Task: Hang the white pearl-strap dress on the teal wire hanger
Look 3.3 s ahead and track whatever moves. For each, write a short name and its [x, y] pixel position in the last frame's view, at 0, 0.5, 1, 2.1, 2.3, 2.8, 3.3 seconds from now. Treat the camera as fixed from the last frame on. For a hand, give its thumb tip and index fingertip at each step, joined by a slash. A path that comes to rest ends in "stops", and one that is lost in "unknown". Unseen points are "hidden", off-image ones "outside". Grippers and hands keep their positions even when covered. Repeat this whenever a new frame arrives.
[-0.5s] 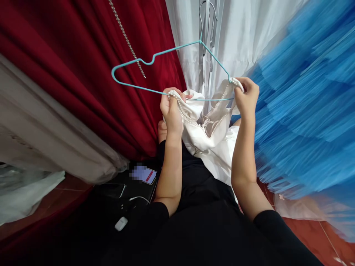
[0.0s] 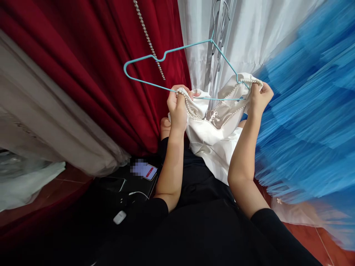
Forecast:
teal wire hanger: [197, 72] [200, 74] [212, 72] [213, 75] [213, 75] [211, 75] [204, 74]
left hand: [183, 86]/[186, 91] [186, 88]/[187, 92] [193, 93]/[192, 95] [175, 56]/[177, 35] [205, 91]/[207, 92] [184, 88]/[189, 98] [179, 85]/[184, 96]
right hand: [254, 81]/[254, 83] [245, 106]/[246, 112] [235, 94]/[231, 94] [237, 94]/[232, 99] [235, 96]/[233, 97] [232, 101]/[230, 102] unknown

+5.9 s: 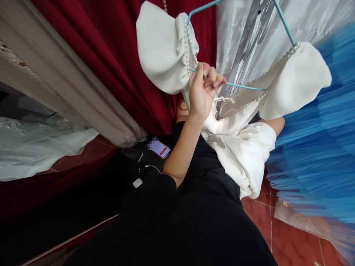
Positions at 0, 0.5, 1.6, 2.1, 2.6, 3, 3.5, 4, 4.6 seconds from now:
teal wire hanger: [240, 44] [242, 45] [247, 52] [243, 50] [242, 49] [234, 44] [233, 47] [238, 49] [252, 50]
white pearl-strap dress: [233, 132] [233, 135] [227, 133] [221, 124] [223, 133] [225, 134] [230, 141] [234, 138] [226, 142]
left hand: [200, 59]/[206, 77] [203, 62]/[207, 77] [206, 66]/[204, 28] [148, 63]/[141, 52] [200, 84]/[188, 79] [203, 75]/[207, 68] [201, 73]/[208, 74] [205, 72]/[205, 75] [192, 91]/[190, 85]

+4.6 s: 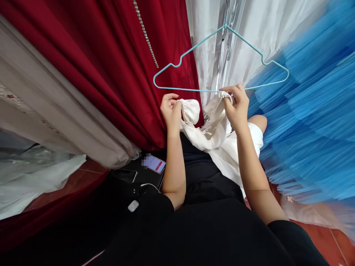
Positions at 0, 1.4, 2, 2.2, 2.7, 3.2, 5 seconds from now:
teal wire hanger: [223, 63] [223, 64] [218, 62] [216, 63] [214, 64] [214, 62] [223, 60]
white pearl-strap dress: [217, 142] [217, 138] [223, 130] [223, 131] [223, 131] [222, 130] [215, 134]
left hand: [179, 101]/[177, 96] [195, 85]/[204, 89] [183, 76]/[192, 91] [183, 77]/[192, 91] [181, 74]/[191, 91] [182, 74]/[191, 92] [193, 84]/[197, 82]
right hand: [225, 94]/[220, 93] [224, 93]/[219, 93] [291, 84]/[296, 70] [288, 75]/[289, 63] [286, 81]/[284, 76] [281, 68]/[278, 63] [249, 86]/[241, 97]

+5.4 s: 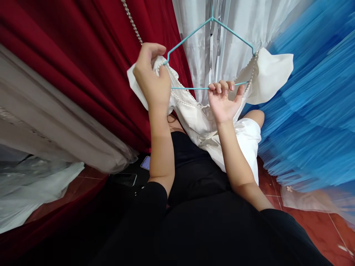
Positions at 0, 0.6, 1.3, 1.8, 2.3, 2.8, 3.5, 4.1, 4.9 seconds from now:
teal wire hanger: [211, 58] [207, 58] [199, 57] [199, 57] [196, 58] [205, 57] [220, 58] stops
white pearl-strap dress: [211, 133] [210, 133] [216, 134] [218, 134] [216, 134] [215, 133] [212, 137] [212, 137] [214, 134]
left hand: [170, 65]/[166, 50] [171, 92]/[172, 88] [182, 84]/[186, 88] [179, 80]/[181, 88] [179, 83]/[180, 87] [185, 84]/[186, 88] [150, 88]/[149, 84] [174, 8]/[177, 20] [183, 80]/[198, 87]
right hand: [243, 83]/[234, 90] [237, 82]/[228, 93] [241, 85]/[250, 76] [264, 60]/[262, 65] [252, 58]/[257, 66] [221, 100]/[223, 86] [227, 90]/[230, 86] [227, 91]/[229, 87] [225, 87]/[227, 86]

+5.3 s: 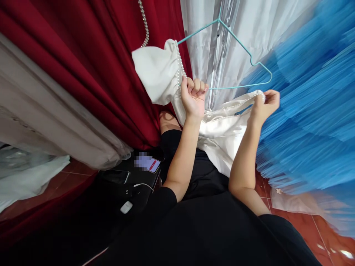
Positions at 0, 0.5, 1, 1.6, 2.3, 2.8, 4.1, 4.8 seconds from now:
teal wire hanger: [216, 59] [214, 59] [215, 59] [218, 57] [219, 59] [217, 59] [206, 56] [211, 57]
white pearl-strap dress: [217, 133] [219, 130] [220, 131] [215, 130] [213, 130] [209, 127] [218, 133] [222, 136]
left hand: [177, 74]/[192, 89] [174, 71]/[192, 85] [177, 71]/[191, 86] [185, 74]/[190, 90] [189, 73]/[185, 45] [135, 58]/[130, 46] [194, 85]/[190, 89] [193, 86]/[190, 85]
right hand: [259, 95]/[264, 93] [267, 57]/[269, 49] [266, 38]/[266, 30] [241, 74]/[233, 87] [248, 82]/[239, 96] [251, 79]/[236, 96] [259, 80]/[261, 74] [272, 67]/[286, 73]

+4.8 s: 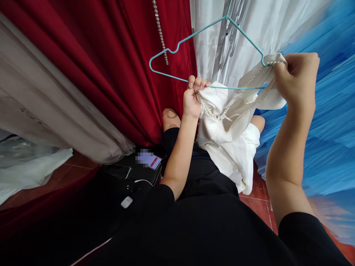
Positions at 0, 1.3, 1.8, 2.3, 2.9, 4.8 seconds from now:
teal wire hanger: [217, 57] [236, 59] [237, 62] [235, 61] [233, 59] [226, 58]
white pearl-strap dress: [225, 137] [220, 135] [212, 133] [215, 138] [218, 134] [221, 132]
left hand: [198, 86]/[195, 85] [209, 96]/[205, 92] [150, 82]/[146, 78] [202, 58]/[198, 58] [196, 82]/[203, 87] [189, 76]/[196, 92]
right hand: [280, 69]/[295, 76] [247, 87]/[237, 92] [248, 84]/[237, 90] [244, 87]/[239, 91] [244, 86]/[236, 90] [217, 84]/[222, 103]

